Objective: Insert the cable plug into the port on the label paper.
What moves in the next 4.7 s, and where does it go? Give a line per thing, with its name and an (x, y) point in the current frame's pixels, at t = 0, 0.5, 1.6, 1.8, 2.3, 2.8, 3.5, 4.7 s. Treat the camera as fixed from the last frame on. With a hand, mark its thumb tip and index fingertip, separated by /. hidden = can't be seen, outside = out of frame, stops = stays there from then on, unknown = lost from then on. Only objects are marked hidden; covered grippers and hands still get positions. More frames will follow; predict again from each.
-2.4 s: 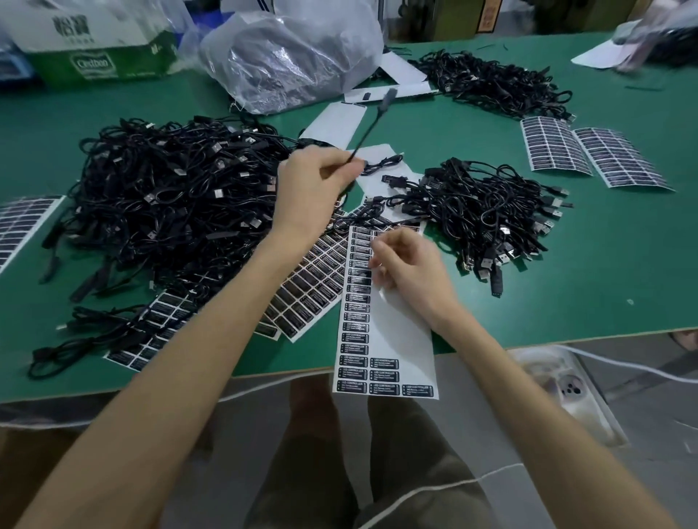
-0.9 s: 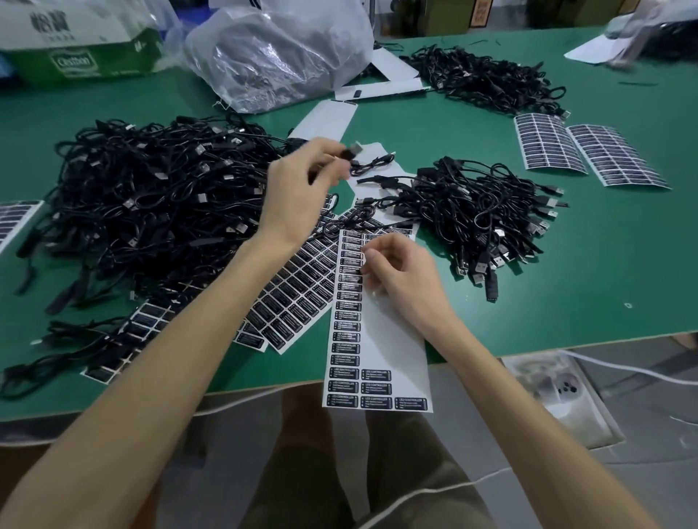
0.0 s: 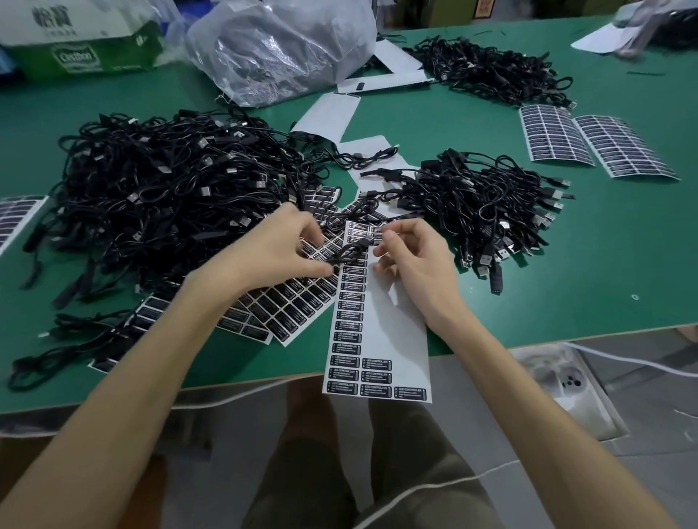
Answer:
black USB cable: (347, 253) (315, 263) (408, 251) (408, 250) (363, 256) (354, 262) (352, 262) (352, 237)
partly used label sheet: (378, 316) (379, 318) (380, 324) (380, 323) (378, 318) (371, 333) (376, 333) (384, 336)
left hand: (334, 269)/(323, 247) (338, 239)/(327, 255) (395, 266)/(400, 264) (399, 252)/(408, 255) (380, 258)/(358, 232) (373, 267)/(344, 246) (372, 267)/(342, 245) (365, 242)/(359, 247)
right hand: (389, 233)/(385, 235) (374, 249)/(372, 232) (371, 271)/(352, 265) (365, 266)/(357, 265) (416, 226)/(413, 216) (370, 256)/(386, 223) (368, 254)/(380, 235) (372, 256)/(379, 245)

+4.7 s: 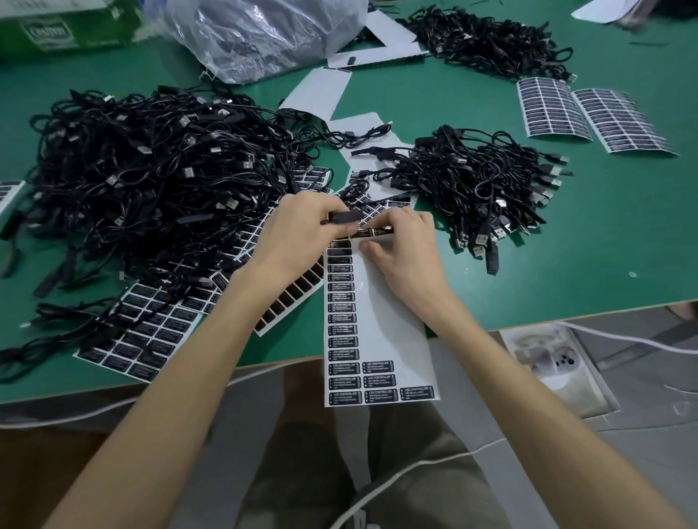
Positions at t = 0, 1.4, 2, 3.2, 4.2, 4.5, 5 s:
black USB cable: (342, 217) (339, 209) (351, 224) (344, 240) stops
partly used label sheet: (377, 319) (375, 316) (370, 317) (363, 319) stops
small black label sticker: hidden (363, 219) (371, 219) (353, 238) stops
left hand: (356, 223)/(350, 228) (353, 212)/(354, 219) (346, 230)/(360, 225) (341, 251)/(354, 230) (346, 242)/(354, 232) stops
right hand: (363, 238)/(370, 226) (374, 222)/(372, 221) (383, 215)/(384, 214) (366, 232)/(357, 231) stops

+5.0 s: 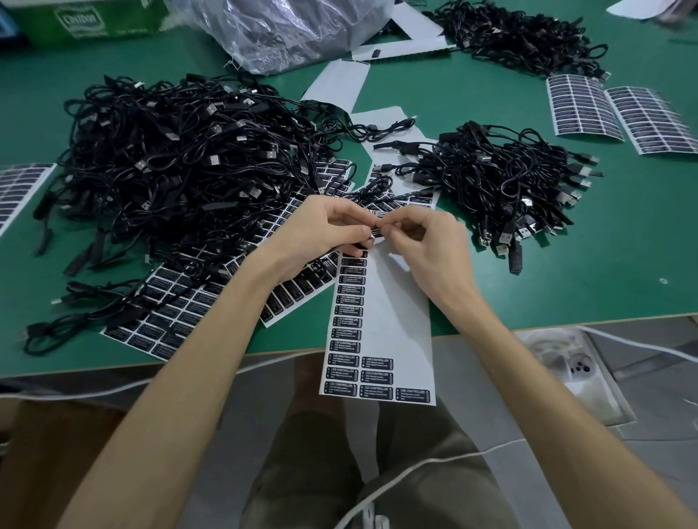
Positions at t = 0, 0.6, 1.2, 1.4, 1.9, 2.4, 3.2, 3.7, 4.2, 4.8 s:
black USB cable: (369, 233) (369, 233) (374, 229) (375, 228) (372, 231) (372, 215) (383, 165) (440, 161) hidden hidden
partly used label sheet: (380, 313) (380, 313) (380, 313) (380, 313) (379, 315) (370, 308) (370, 304) (368, 301) (373, 303) (375, 306)
left hand: (366, 235)/(375, 225) (362, 235)/(375, 223) (366, 228)/(370, 226) (366, 228)/(370, 225) (370, 234)/(374, 227) (381, 224)/(378, 221) (404, 150)/(402, 153) (421, 160)/(428, 146) (330, 196)/(330, 186) (293, 192)/(297, 160)
right hand: (390, 227)/(379, 225) (386, 229)/(385, 224) (400, 215)/(397, 217) (408, 214)/(400, 212) (382, 227)/(383, 230) (409, 211)/(400, 208) (412, 205)/(405, 202) (406, 209)/(400, 206) (403, 212)/(397, 206) (401, 217)/(395, 211)

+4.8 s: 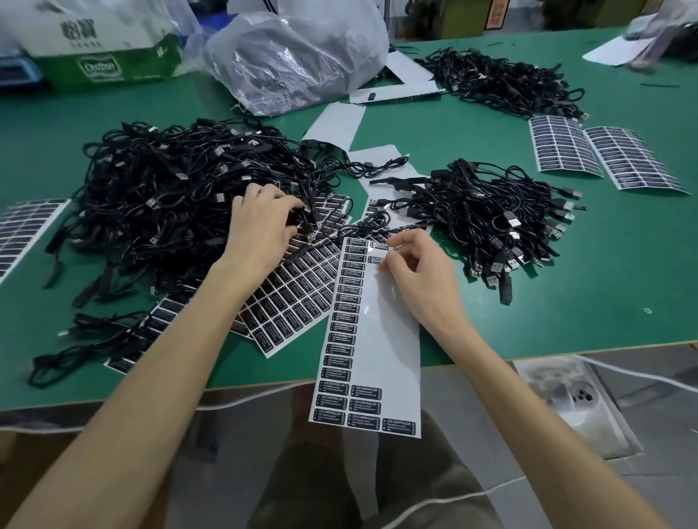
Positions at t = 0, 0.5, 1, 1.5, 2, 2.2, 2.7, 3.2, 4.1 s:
black USB cable: (303, 216) (311, 220) (338, 172) (369, 224) (353, 259) (348, 262) (361, 271) (357, 246) (371, 259)
left hand: (293, 225)/(297, 196) (307, 219)/(309, 212) (351, 143)/(337, 133) (363, 186)/(363, 195) (337, 210)/(349, 243) (334, 207)/(336, 221) (369, 219)/(374, 224) (350, 231)/(361, 247) (371, 258)/(373, 247)
right hand: (395, 249)/(389, 244) (394, 253)/(390, 246) (384, 251)/(383, 246) (372, 250)/(387, 242) (396, 246)/(379, 233) (392, 250)/(370, 240) (384, 272)/(356, 257) (374, 269)/(381, 250) (359, 278)/(383, 243)

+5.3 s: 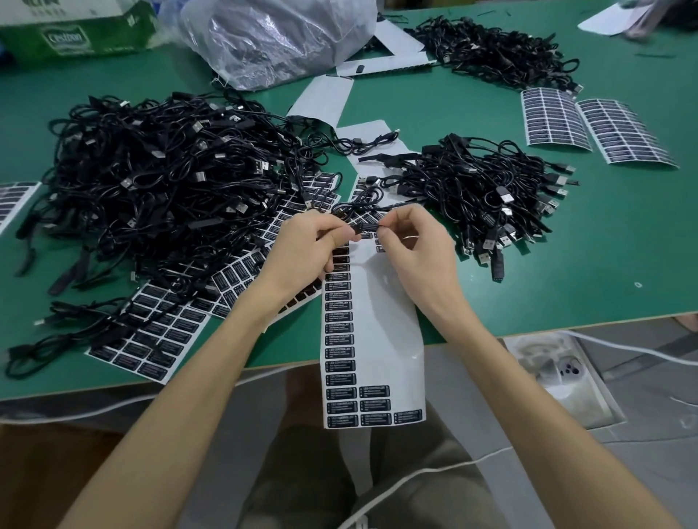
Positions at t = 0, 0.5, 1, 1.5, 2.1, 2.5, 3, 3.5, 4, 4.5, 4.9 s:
black USB cable: (327, 236) (341, 236) (356, 237) (355, 240) (357, 240) (357, 238) (356, 239) (357, 237) (359, 237) (357, 239) (356, 242)
left hand: (346, 230)/(357, 237) (328, 234)/(345, 236) (345, 237)/(357, 237) (347, 235)/(357, 249) (348, 235)/(354, 246) (347, 234)/(354, 246) (347, 234)/(353, 248) (352, 232)/(358, 246) stops

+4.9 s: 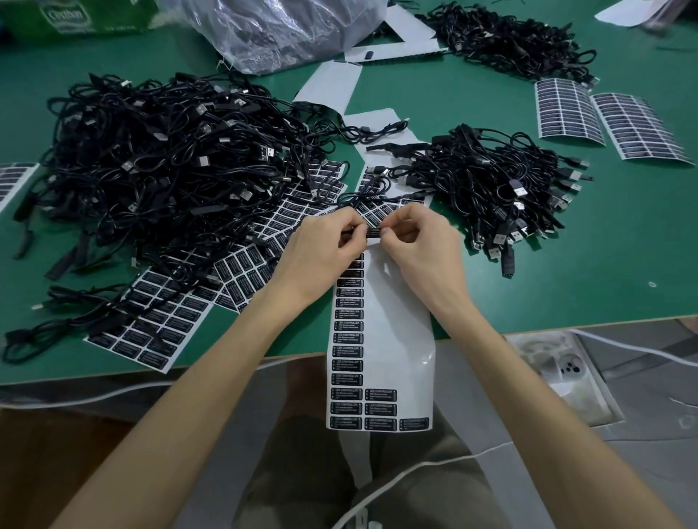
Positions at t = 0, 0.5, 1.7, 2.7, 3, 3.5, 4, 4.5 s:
black USB cable: (363, 232) (360, 233) (349, 225) (361, 230) (363, 228) (323, 218) (379, 188) (468, 166)
partly used label sheet: (381, 333) (380, 336) (386, 330) (389, 334) (384, 330) (390, 324) (379, 300) (382, 275)
left hand: (363, 227)/(365, 236) (361, 225)/(363, 237) (351, 218)/(357, 230) (361, 226)/(363, 236) (365, 225)/(371, 229) (325, 224)/(330, 205) (396, 153)/(395, 157) (480, 139)/(453, 159)
right hand: (387, 231)/(384, 228) (386, 233)/(383, 230) (394, 224)/(385, 221) (379, 225)/(374, 234) (388, 223)/(381, 227) (420, 200)/(412, 200) (377, 219)/(380, 203) (393, 210)/(397, 196)

